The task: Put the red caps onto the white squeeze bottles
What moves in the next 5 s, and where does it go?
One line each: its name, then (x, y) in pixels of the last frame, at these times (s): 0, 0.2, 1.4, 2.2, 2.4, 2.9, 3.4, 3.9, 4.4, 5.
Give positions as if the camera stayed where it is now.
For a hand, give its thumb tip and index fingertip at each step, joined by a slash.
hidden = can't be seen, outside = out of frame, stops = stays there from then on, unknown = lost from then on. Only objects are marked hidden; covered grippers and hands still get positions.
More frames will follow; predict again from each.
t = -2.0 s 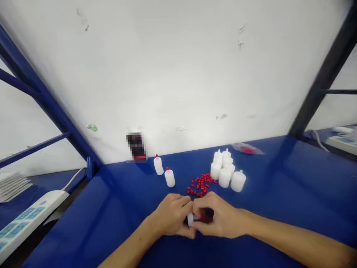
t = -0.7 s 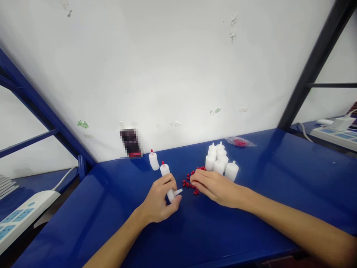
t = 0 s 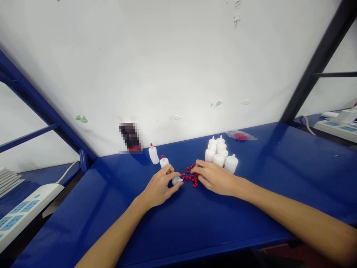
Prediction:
white nozzle bottle top: (176, 180) (178, 183) (217, 191) (215, 164) (215, 163) (215, 161) (216, 159) (216, 159) (216, 159) hidden
white nozzle bottle top: (164, 162) (164, 162) (164, 162) (166, 169) (167, 168) (168, 169) (168, 167) (186, 195) (186, 188) (157, 174)
left hand: (181, 183)/(182, 178) (179, 181)/(182, 179) (167, 165)/(163, 155) (173, 168)/(169, 166) (173, 168)/(169, 167) (174, 170)/(171, 168) (171, 169)/(171, 166) (189, 195)/(186, 196) (187, 184)/(182, 185) (162, 172)/(158, 178)
right hand: (198, 174)/(192, 175) (194, 179)/(189, 179) (218, 188)/(220, 191) (216, 163)/(212, 163) (209, 163)/(206, 162) (206, 157)/(199, 153) (194, 189)/(194, 184) (190, 194)/(196, 196) (191, 181)/(196, 192) (202, 173)/(206, 176)

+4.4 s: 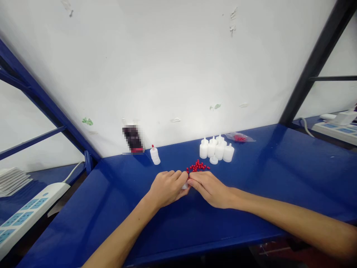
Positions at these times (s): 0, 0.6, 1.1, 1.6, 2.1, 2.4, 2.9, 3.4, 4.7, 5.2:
white nozzle bottle top: (185, 185) (158, 172) (177, 179) (197, 168) (215, 158) (214, 158) (215, 158) (215, 158) (215, 158) hidden
white nozzle bottle top: hidden hidden hidden (177, 182) (173, 178) (174, 178) (185, 185) (177, 190) (221, 148) (215, 154)
left hand: (187, 183)/(182, 184) (163, 172)/(160, 177) (183, 185)/(178, 178) (181, 184)/(182, 178) (178, 177)/(178, 174) (181, 178)/(182, 172) (189, 186)/(186, 186) (186, 193)/(178, 200) (185, 181)/(182, 173) (183, 179)/(182, 173)
right hand: (190, 180)/(195, 190) (201, 172)/(205, 176) (198, 170)/(201, 175) (209, 161)/(211, 162) (218, 155)/(220, 156) (216, 155)/(219, 156) (191, 186)/(193, 188) (195, 188)/(198, 189) (219, 149)/(219, 149) (217, 150)/(216, 149)

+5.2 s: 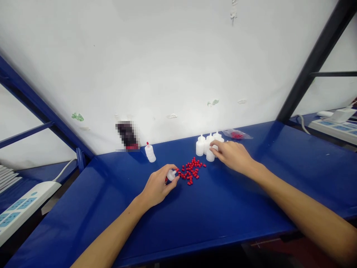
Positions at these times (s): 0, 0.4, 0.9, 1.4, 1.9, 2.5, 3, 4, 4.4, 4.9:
white nozzle bottle top: (171, 175) (182, 183) (180, 186) (175, 179) (184, 185) (188, 186) (174, 160) (174, 160) (188, 156) (196, 144)
left hand: (178, 177)/(177, 171) (188, 186)/(183, 182) (191, 192)/(183, 198) (180, 181)/(176, 186) (190, 192)/(187, 186) (192, 191)/(189, 183) (172, 170)/(175, 168) (161, 166)/(168, 157) (166, 168)/(174, 162) (166, 168)/(173, 162)
right hand: (214, 148)/(213, 147) (186, 181)/(189, 183) (187, 192)/(192, 199) (195, 174)/(189, 176) (187, 181)/(189, 186) (191, 182)/(192, 185) (204, 159)/(204, 163) (204, 186)/(202, 188) (196, 159)/(185, 156) (193, 150)/(187, 145)

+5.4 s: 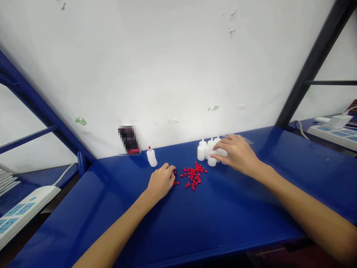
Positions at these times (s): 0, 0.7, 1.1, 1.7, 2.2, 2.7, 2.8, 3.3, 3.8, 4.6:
white nozzle bottle top: (215, 150) (214, 155) (215, 156) (210, 156) stops
white nozzle bottle top: hidden hidden (162, 176) (174, 186) (185, 198) (180, 179) (180, 177) (165, 166) (172, 168) hidden
left hand: (172, 172)/(176, 170) (169, 166)/(172, 168) (162, 169)/(166, 170) (187, 188)/(179, 176) (194, 198)/(192, 194) (192, 179)/(191, 171) (189, 177)/(190, 165) (168, 165)/(171, 160) (180, 172)/(174, 165) (166, 165)/(158, 150)
right hand: (212, 155)/(216, 151) (213, 156)/(217, 155) (214, 158)/(219, 159) (191, 187)/(193, 187) (190, 192)/(196, 202) (186, 188)/(181, 196) (188, 188)/(186, 196) (190, 179)/(184, 179) (185, 182)/(189, 181) (204, 155)/(205, 160)

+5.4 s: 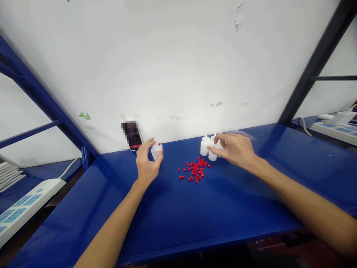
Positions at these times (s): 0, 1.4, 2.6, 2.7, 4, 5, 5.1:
white nozzle bottle top: (157, 150) (178, 165) (224, 160) stops
white nozzle bottle top: hidden (157, 153) (157, 153) (157, 153) (188, 179) (176, 173) (181, 173)
left hand: (162, 151)/(158, 143) (182, 166)/(179, 164) (153, 152)/(149, 149) (158, 153)/(153, 147) (193, 180)/(190, 180) (184, 173)/(182, 175) (188, 177)/(185, 174)
right hand: (211, 146)/(217, 145) (194, 176)/(192, 171) (225, 159)/(228, 162) (225, 157)/(228, 159) (193, 177)/(198, 181) (195, 180)/(201, 181) (194, 178)/(201, 179)

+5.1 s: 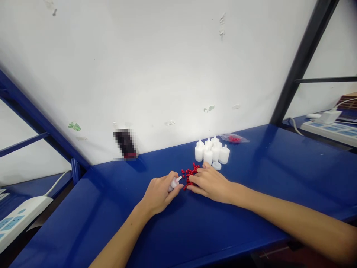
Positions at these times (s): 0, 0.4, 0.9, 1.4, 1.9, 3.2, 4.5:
white nozzle bottle top: (174, 183) (179, 185) (216, 154) (217, 161) (218, 164) hidden hidden
white nozzle bottle top: hidden hidden hidden (177, 187) (183, 196) (177, 185) (218, 160)
left hand: (181, 186)/(179, 183) (187, 189)/(181, 185) (176, 184)/(179, 186) (183, 186)/(185, 178) (187, 195)/(181, 199) (184, 189)/(179, 190) (182, 186)/(183, 191)
right hand: (188, 187)/(196, 187) (189, 181)/(191, 184) (216, 156)/(222, 160) (222, 156)/(220, 156) (187, 195)/(192, 192) (193, 181)/(195, 181) (215, 155)/(223, 157)

